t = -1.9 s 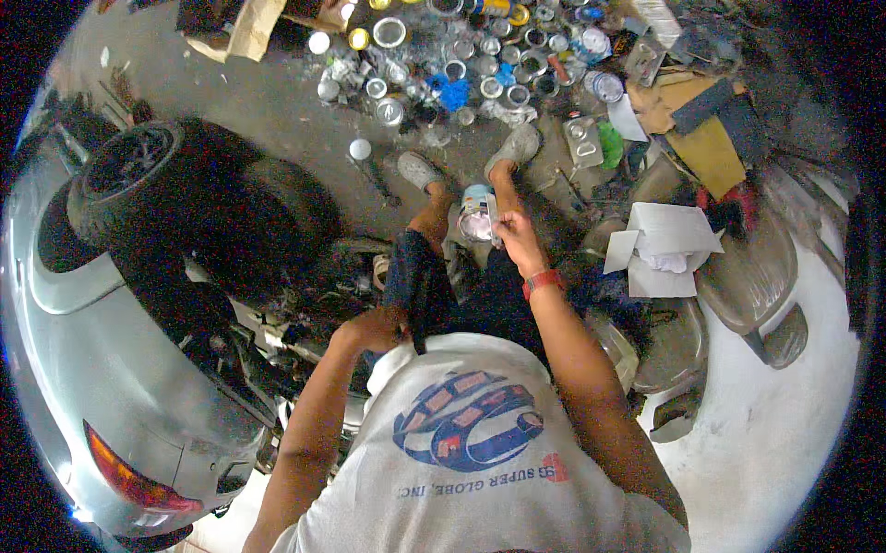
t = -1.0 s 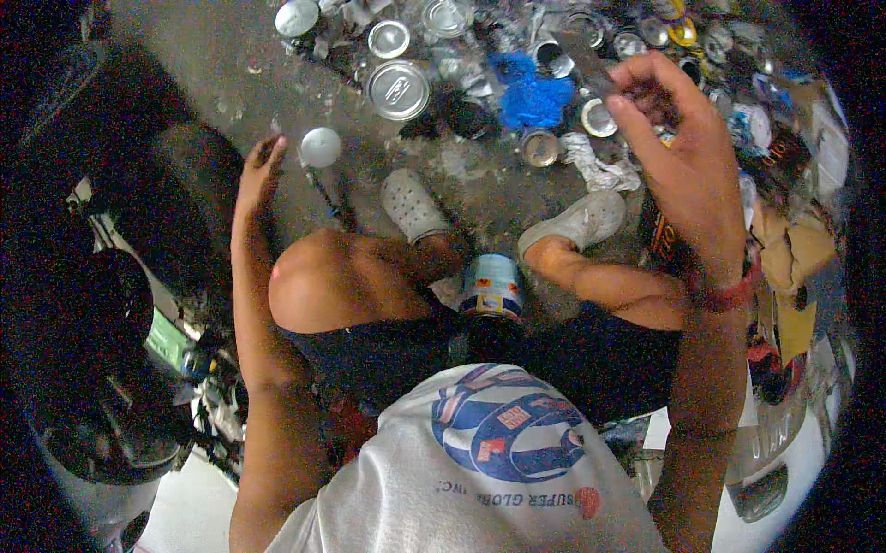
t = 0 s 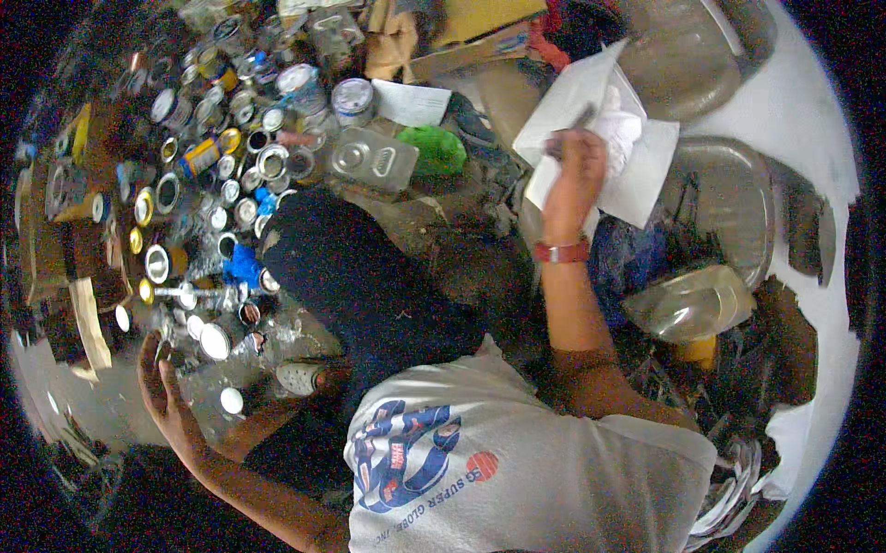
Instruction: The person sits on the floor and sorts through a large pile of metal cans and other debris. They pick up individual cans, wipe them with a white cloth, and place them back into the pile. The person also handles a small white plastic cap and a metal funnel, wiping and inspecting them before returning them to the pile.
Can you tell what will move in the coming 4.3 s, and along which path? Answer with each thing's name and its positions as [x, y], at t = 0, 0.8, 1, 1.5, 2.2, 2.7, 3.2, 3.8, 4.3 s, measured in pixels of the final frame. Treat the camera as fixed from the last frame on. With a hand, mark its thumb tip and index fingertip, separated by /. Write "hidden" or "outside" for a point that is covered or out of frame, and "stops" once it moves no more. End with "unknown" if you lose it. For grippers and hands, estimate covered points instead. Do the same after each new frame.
thin metal knife blade: [579, 123] hidden hidden hidden hidden hidden [415, 199] [520, 56] [431, 183]
large white cloth: hidden [619, 148] [619, 148] [611, 139] [695, 119] hidden [223, 476] hidden [217, 438]
crumpled white cloth: [617, 138] [674, 113] [704, 102] [645, 127] stops
left hand: [159, 362]/[151, 338] [171, 322]/[157, 286] [179, 311]/[167, 274] [177, 343]/[163, 314] [187, 331]/[171, 298] [572, 402]/[488, 143] [283, 308]/[294, 281] [234, 358]/[205, 311] [223, 241]/[209, 197]
right hand: [568, 134]/[570, 131] [752, 98]/[747, 93] [796, 94]/[789, 88] [591, 124]/[587, 126] [752, 99]/[736, 83] unknown

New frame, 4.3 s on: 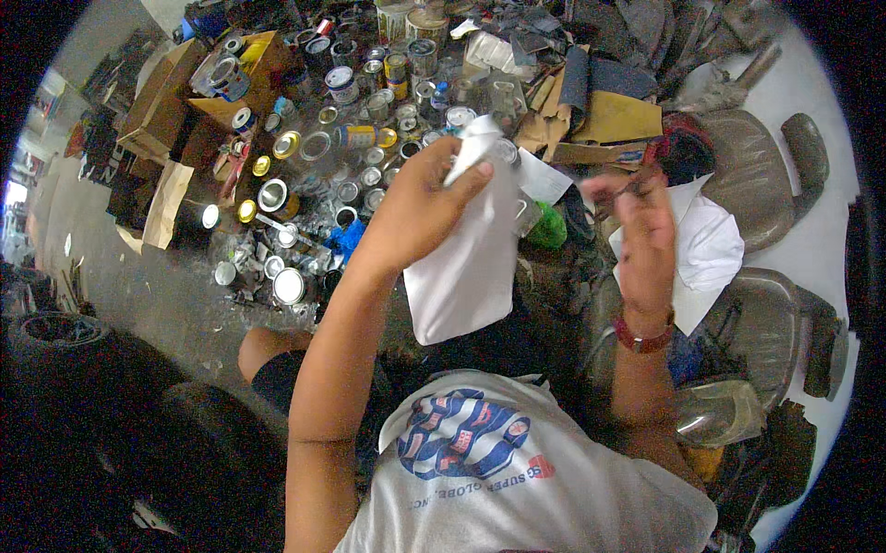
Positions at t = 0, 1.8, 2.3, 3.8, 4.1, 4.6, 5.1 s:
thin metal knife blade: [611, 195] [587, 161] hidden [547, 205] [487, 247] [481, 241] [475, 236]
large white cloth: [465, 249] [510, 241] [523, 211] [467, 257] [416, 276] [317, 327] [322, 351]
left hand: [487, 168]/[461, 145] [399, 183]/[445, 178] [353, 144]/[381, 142] [410, 229]/[412, 219] [426, 279]/[406, 236] [427, 262]/[425, 223] [423, 273]/[429, 224]
right hand: [621, 192]/[610, 177] [578, 184]/[562, 163] [637, 195]/[629, 187] [550, 219]/[549, 217] [510, 256]/[513, 247] [475, 262]/[465, 254] [471, 270]/[462, 259]

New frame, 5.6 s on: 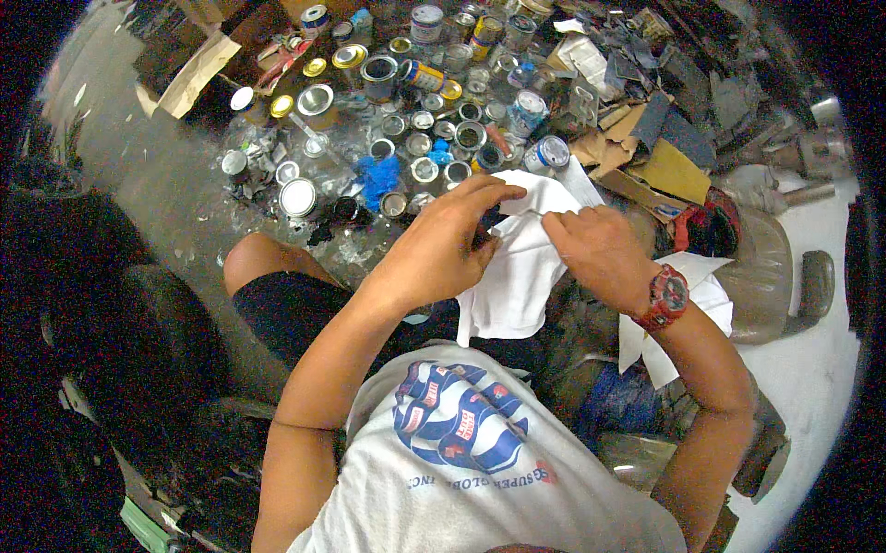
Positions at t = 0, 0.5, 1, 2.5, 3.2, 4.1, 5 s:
thin metal knife blade: [534, 213] [608, 219] [587, 179] [561, 196] [583, 138] [680, 164] [606, 216]
large white cloth: [518, 270] [525, 261] [512, 260] [539, 261] [529, 247] [534, 303] [518, 286]
left hand: [491, 239]/[521, 193] [484, 223]/[492, 174] [524, 199]/[519, 176] [538, 191]/[561, 172] [572, 150]/[581, 117] [542, 272]/[548, 249] [533, 226]/[575, 213]
right hand: [567, 243]/[562, 230] [617, 226]/[620, 218] [586, 197]/[584, 201] [579, 221]/[578, 212] [588, 156]/[577, 146] [674, 191]/[666, 186] [586, 272]/[596, 274]

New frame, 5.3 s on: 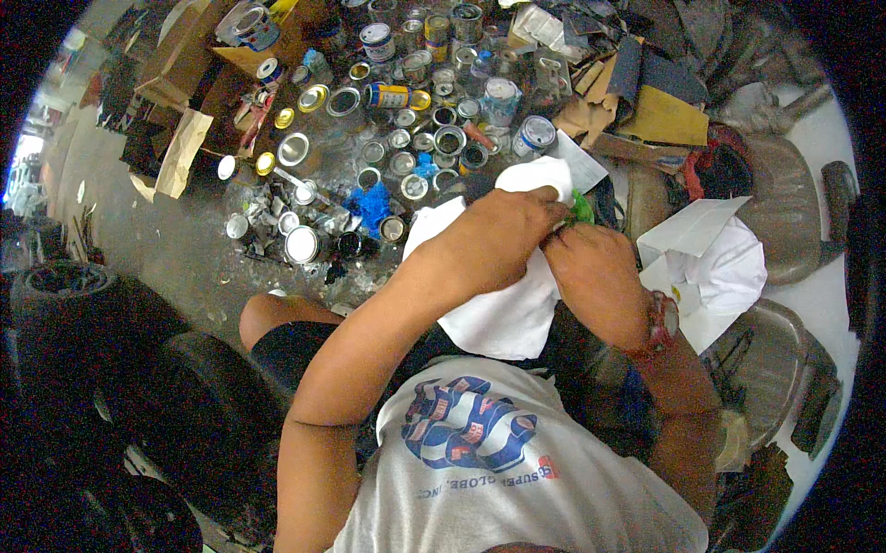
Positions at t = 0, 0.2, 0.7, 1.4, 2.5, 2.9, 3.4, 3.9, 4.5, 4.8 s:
thin metal knife blade: [560, 217] [550, 228] [600, 262] hidden [648, 88] [585, 242] hidden hidden hidden [610, 266]
large white cloth: [498, 301] [505, 297] [502, 309] [516, 298] [480, 281] [491, 293] [481, 262] [483, 255] [477, 263] [500, 292]
left hand: [521, 237]/[561, 215] [517, 230]/[558, 204] [534, 247]/[578, 219] [582, 244]/[605, 210] [566, 245]/[577, 224] [551, 236]/[574, 201] [572, 235]/[573, 216] [584, 240]/[582, 220] [593, 254]/[596, 233] [557, 233]/[583, 191]
right hand: [559, 262]/[555, 249] [574, 261]/[570, 245] [622, 279]/[622, 273] [633, 208]/[620, 200] [647, 127]/[652, 130] [612, 262]/[618, 257] [602, 256]/[603, 248] [605, 244]/[602, 238] [597, 259]/[599, 255] [620, 278]/[623, 277]

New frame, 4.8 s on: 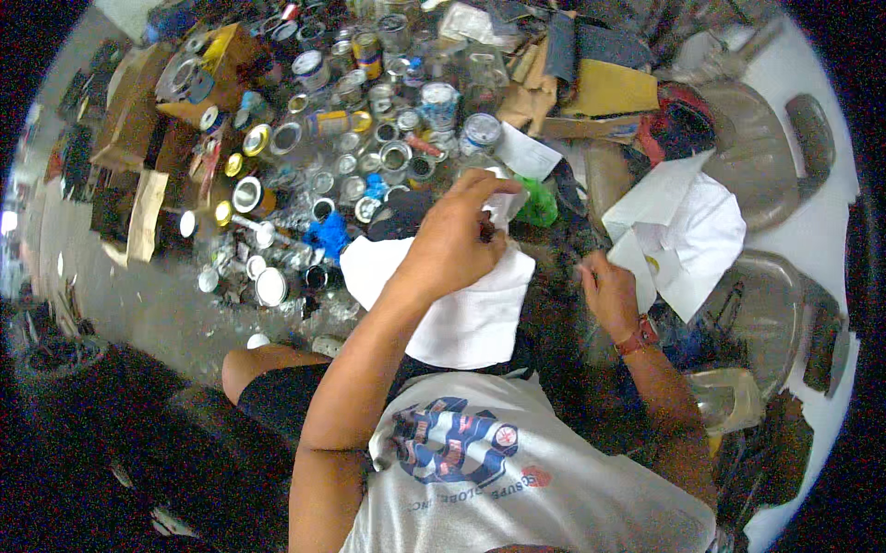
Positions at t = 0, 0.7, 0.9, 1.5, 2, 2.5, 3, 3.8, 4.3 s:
thin metal knife blade: [572, 257] [556, 256] [552, 256] hidden hidden hidden hidden hidden hidden
large white cloth: [457, 307] [474, 321] [491, 318] [506, 285] [721, 235] [690, 238] stops
small white cloth piece: hidden hidden [558, 214] [454, 138] [214, 271] [199, 298] [192, 351] [241, 254] [284, 275]
left hand: [499, 241]/[519, 192] [511, 261]/[553, 207] [512, 256]/[560, 198] [387, 123]/[399, 112] [199, 256]/[179, 233] [180, 302]/[182, 293] [170, 361]/[175, 356] [224, 256]/[210, 231] [279, 268]/[280, 260]
right hand: [584, 267]/[588, 265] [532, 248]/[528, 233] [555, 263]/[554, 252] [624, 279]/[617, 259] [750, 245]/[750, 235] [600, 214]/[602, 207] [588, 172]/[592, 170] [252, 235]/[263, 187] [415, 188]/[432, 135]

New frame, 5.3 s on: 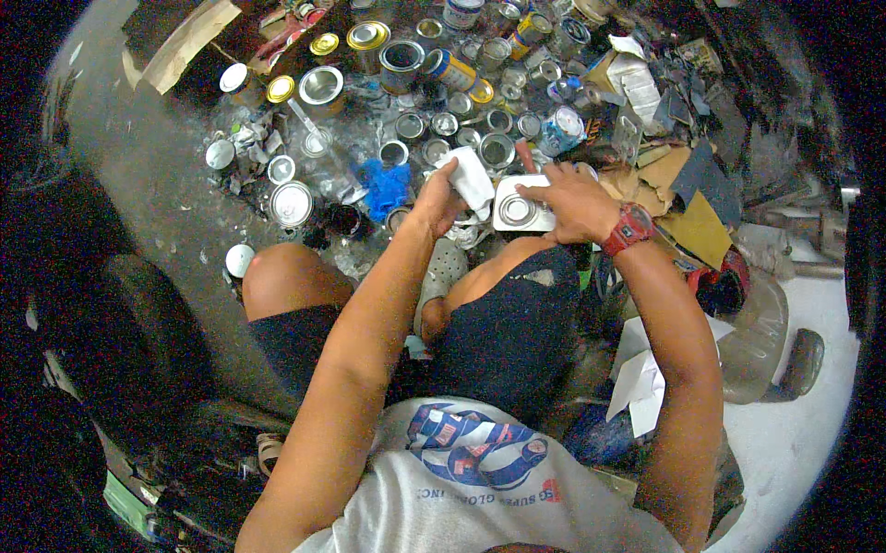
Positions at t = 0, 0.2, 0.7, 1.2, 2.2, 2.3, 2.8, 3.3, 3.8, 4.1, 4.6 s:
small white cloth piece: [471, 178] [470, 175] [477, 196] [496, 194] [414, 189] [403, 196] [318, 174] [285, 163] [328, 181] [355, 197] [309, 193]
rectangular metal solvent can: [525, 205] [503, 209] [503, 208] [537, 218] hidden hidden [576, 266] stops
left hand: [452, 160]/[469, 160] [452, 157]/[474, 160] [461, 162]/[484, 175] [477, 165]/[501, 174] [443, 211]/[441, 152] [445, 223]/[442, 164] [325, 176]/[326, 139] [254, 166]/[284, 137] [333, 189]/[315, 153] [359, 202]/[346, 163] [269, 193]/[302, 161]
right hand: [549, 236]/[522, 190] [537, 236]/[504, 194] [532, 240]/[506, 200] [564, 233]/[539, 206] [472, 94]/[392, 91] [463, 96]/[380, 98] [428, 108]/[319, 145] [422, 137]/[328, 134] [476, 114]/[366, 98] [454, 124]/[359, 114] [438, 126]/[336, 115]

